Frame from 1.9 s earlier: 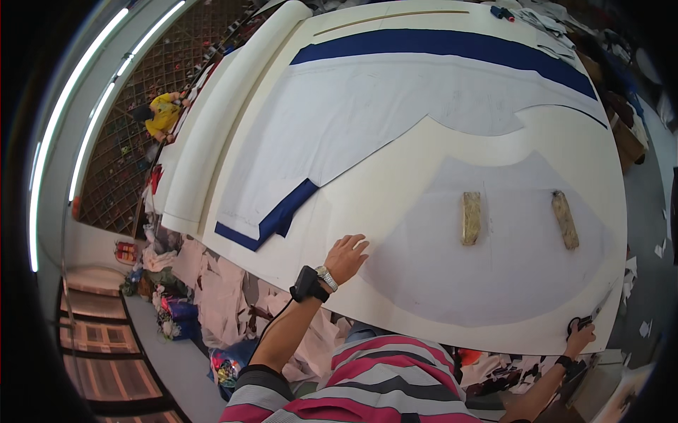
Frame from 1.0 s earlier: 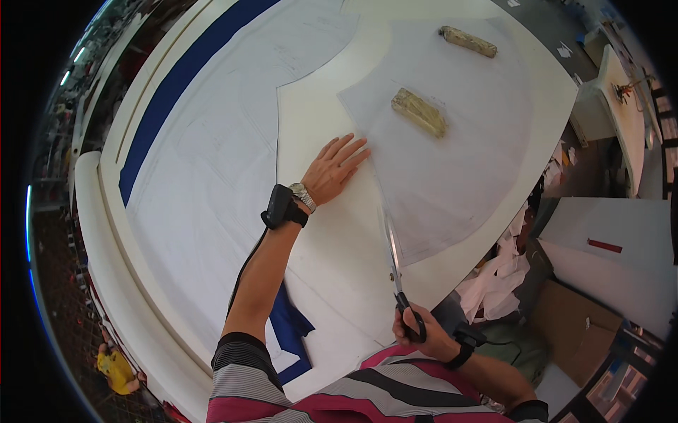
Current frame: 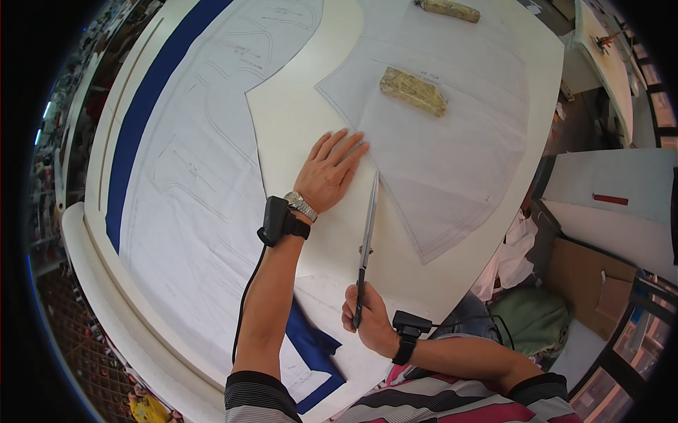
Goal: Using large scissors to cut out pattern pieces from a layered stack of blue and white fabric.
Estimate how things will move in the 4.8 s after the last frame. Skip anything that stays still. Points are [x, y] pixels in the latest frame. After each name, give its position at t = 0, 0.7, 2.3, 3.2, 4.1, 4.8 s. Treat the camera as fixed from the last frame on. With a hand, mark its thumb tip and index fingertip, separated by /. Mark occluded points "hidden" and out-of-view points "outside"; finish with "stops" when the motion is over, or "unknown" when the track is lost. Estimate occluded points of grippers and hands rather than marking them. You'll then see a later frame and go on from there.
wide tape-wrapped weight: [413, 92] [413, 92] [413, 92] [300, 52] [238, 47] [238, 47]
right hand: [353, 284]/[350, 301] [345, 284]/[354, 297] [438, 243]/[429, 220] [306, 66]/[309, 45] [293, 44]/[296, 25] [465, 88]/[460, 73]

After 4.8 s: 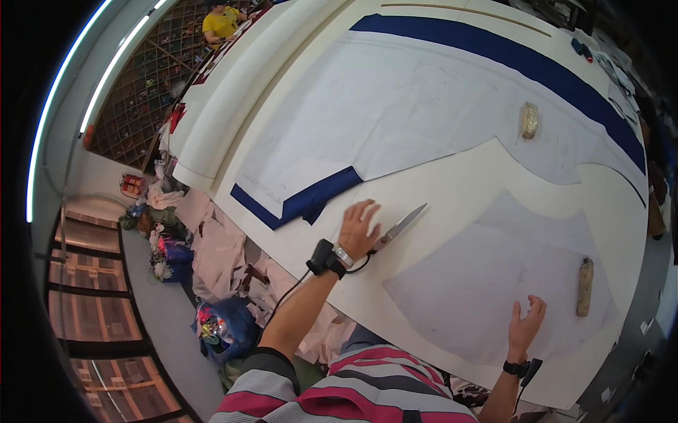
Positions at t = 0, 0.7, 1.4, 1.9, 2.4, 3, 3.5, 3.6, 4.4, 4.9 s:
large black-handled scissors: [390, 234] [378, 240] [431, 236] stops
blue and white fabric stack with pattern paper: [413, 100] [380, 110] [365, 108] [367, 108] [379, 107] [384, 106] [386, 105] stops
left hand: [378, 227]/[378, 207] [324, 208]/[323, 200] [317, 196]/[313, 196] [322, 222]/[321, 221] [309, 216]/[310, 213] [305, 193]/[299, 183] [305, 195]/[295, 176] [304, 197]/[292, 175] [303, 199]/[296, 182] [314, 232]/[317, 217]
right hand: [519, 305]/[530, 299] [358, 275]/[364, 247] [346, 238]/[355, 227] [345, 221]/[338, 223] [342, 249]/[346, 250] [342, 260]/[349, 260] [351, 265]/[358, 266] [351, 265]/[360, 264] [370, 222]/[374, 217] [376, 230]/[380, 222]

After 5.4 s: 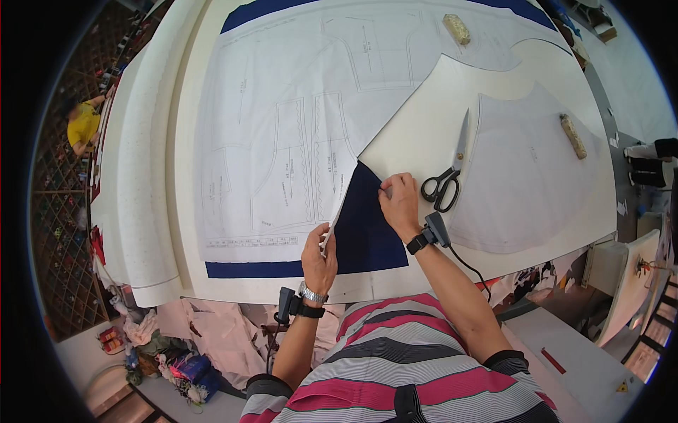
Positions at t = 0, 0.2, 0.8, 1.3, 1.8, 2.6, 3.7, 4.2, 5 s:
narrow tape-wrapped weight: [573, 136] [573, 136] [573, 136] [573, 136] [565, 131] [336, 193] [295, 178] stops
fan-shaped pale cut pattern piece: [519, 169] [519, 169] [519, 169] [519, 169] [519, 169] [519, 169] [519, 169] [549, 174] [546, 171]
blue and white fabric stack with pattern paper: [320, 74] [319, 74] [330, 76] [362, 55] stops
left hand: [332, 236]/[327, 227] [334, 237]/[328, 226] [345, 204]/[325, 177] [348, 232]/[327, 212] [366, 241]/[341, 220] [363, 250]/[357, 230] [358, 258]/[355, 236] [436, 249]/[437, 232] [461, 262]/[458, 250]
right hand: [383, 191]/[388, 186] [394, 192]/[397, 182] [454, 208]/[464, 198] [556, 150]/[570, 145] [566, 141]/[572, 134] [333, 193]/[353, 190] [409, 190]/[420, 188] [488, 253]/[500, 236] [471, 245]/[473, 240]

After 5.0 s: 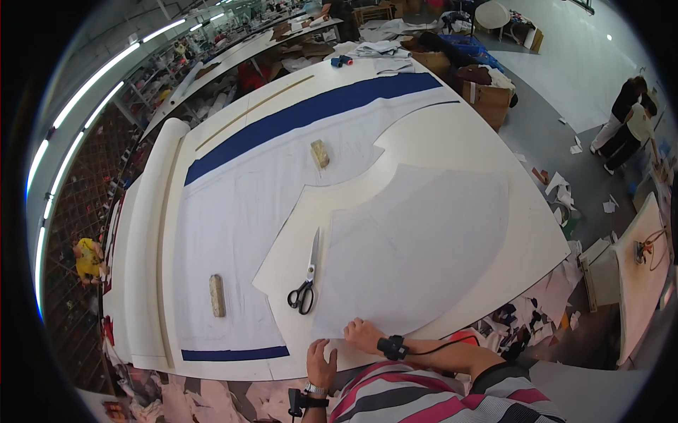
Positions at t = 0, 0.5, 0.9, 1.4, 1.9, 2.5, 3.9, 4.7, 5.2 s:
fan-shaped pale cut pattern piece: [413, 249] [421, 237] [442, 224] [450, 222] [451, 213] [436, 259] [429, 265] [413, 258] [414, 259]
left hand: [334, 351]/[327, 341] [328, 346]/[322, 336] [337, 346]/[331, 337] [346, 344]/[343, 333] [359, 341]/[354, 328] [404, 305]/[411, 288] [399, 316]/[416, 293] [375, 290]/[372, 291] [370, 287]/[363, 305]
right hand: [354, 336]/[355, 332] [422, 261]/[422, 261] [492, 214]/[490, 212] [505, 211]/[502, 210] [465, 244]/[470, 225] [452, 310]/[454, 288] [451, 247]/[446, 238] [475, 231]/[467, 242] [530, 224]/[521, 224]

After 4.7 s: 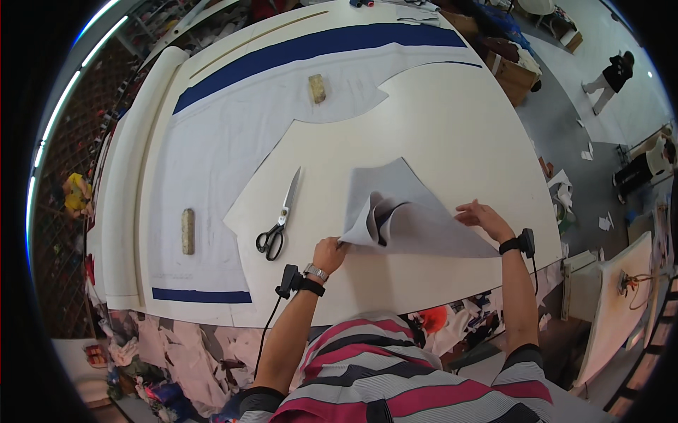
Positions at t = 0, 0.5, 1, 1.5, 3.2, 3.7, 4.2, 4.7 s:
fan-shaped pale cut pattern piece: [397, 217] [397, 219] [404, 224] [422, 217] [527, 222] stops
left hand: [351, 243]/[347, 243] [345, 239]/[336, 257] [362, 248]/[351, 264] [402, 267]/[405, 244] [245, 321]/[236, 321] [226, 315]/[213, 315] [229, 325]/[228, 317] [220, 326]/[212, 317]
right hand: [470, 203]/[459, 212] [530, 213]/[520, 210] [375, 279]/[394, 249] [423, 251]/[423, 246] [452, 226]/[458, 207] [359, 234]/[360, 215] [359, 240]/[361, 220] [364, 164]/[361, 148]

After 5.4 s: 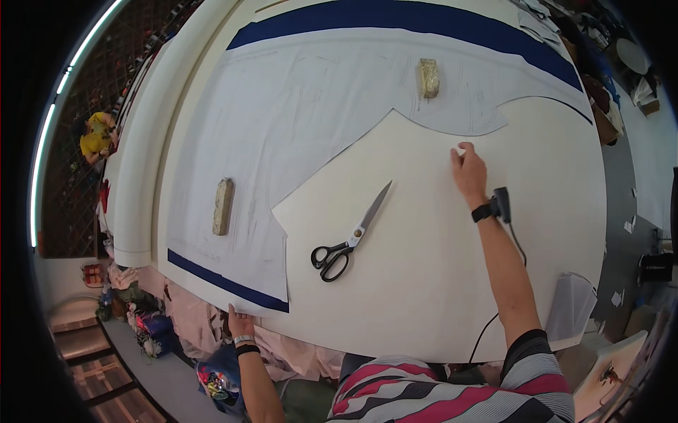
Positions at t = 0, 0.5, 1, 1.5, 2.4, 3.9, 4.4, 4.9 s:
large black-handled scissors: [354, 238] [405, 261] [527, 292] [530, 290] [530, 290] [530, 290] [527, 207] [504, 214]
blue and white fabric stack with pattern paper: [307, 100] [307, 100] [307, 100] [311, 99] [303, 107] [274, 118] stops
left hand: [225, 306]/[233, 302] [229, 298]/[234, 296] [230, 300]/[236, 297] [232, 305]/[235, 303] [244, 306]/[247, 305] [261, 284]/[237, 280] [276, 276]/[258, 265] unknown
right hand: [445, 155]/[453, 148] [400, 271]/[407, 265] [513, 269]/[518, 260] [462, 152]/[462, 138] [475, 130]/[478, 132] [496, 175]/[507, 170] [492, 232]/[499, 221] [477, 245]/[490, 235]

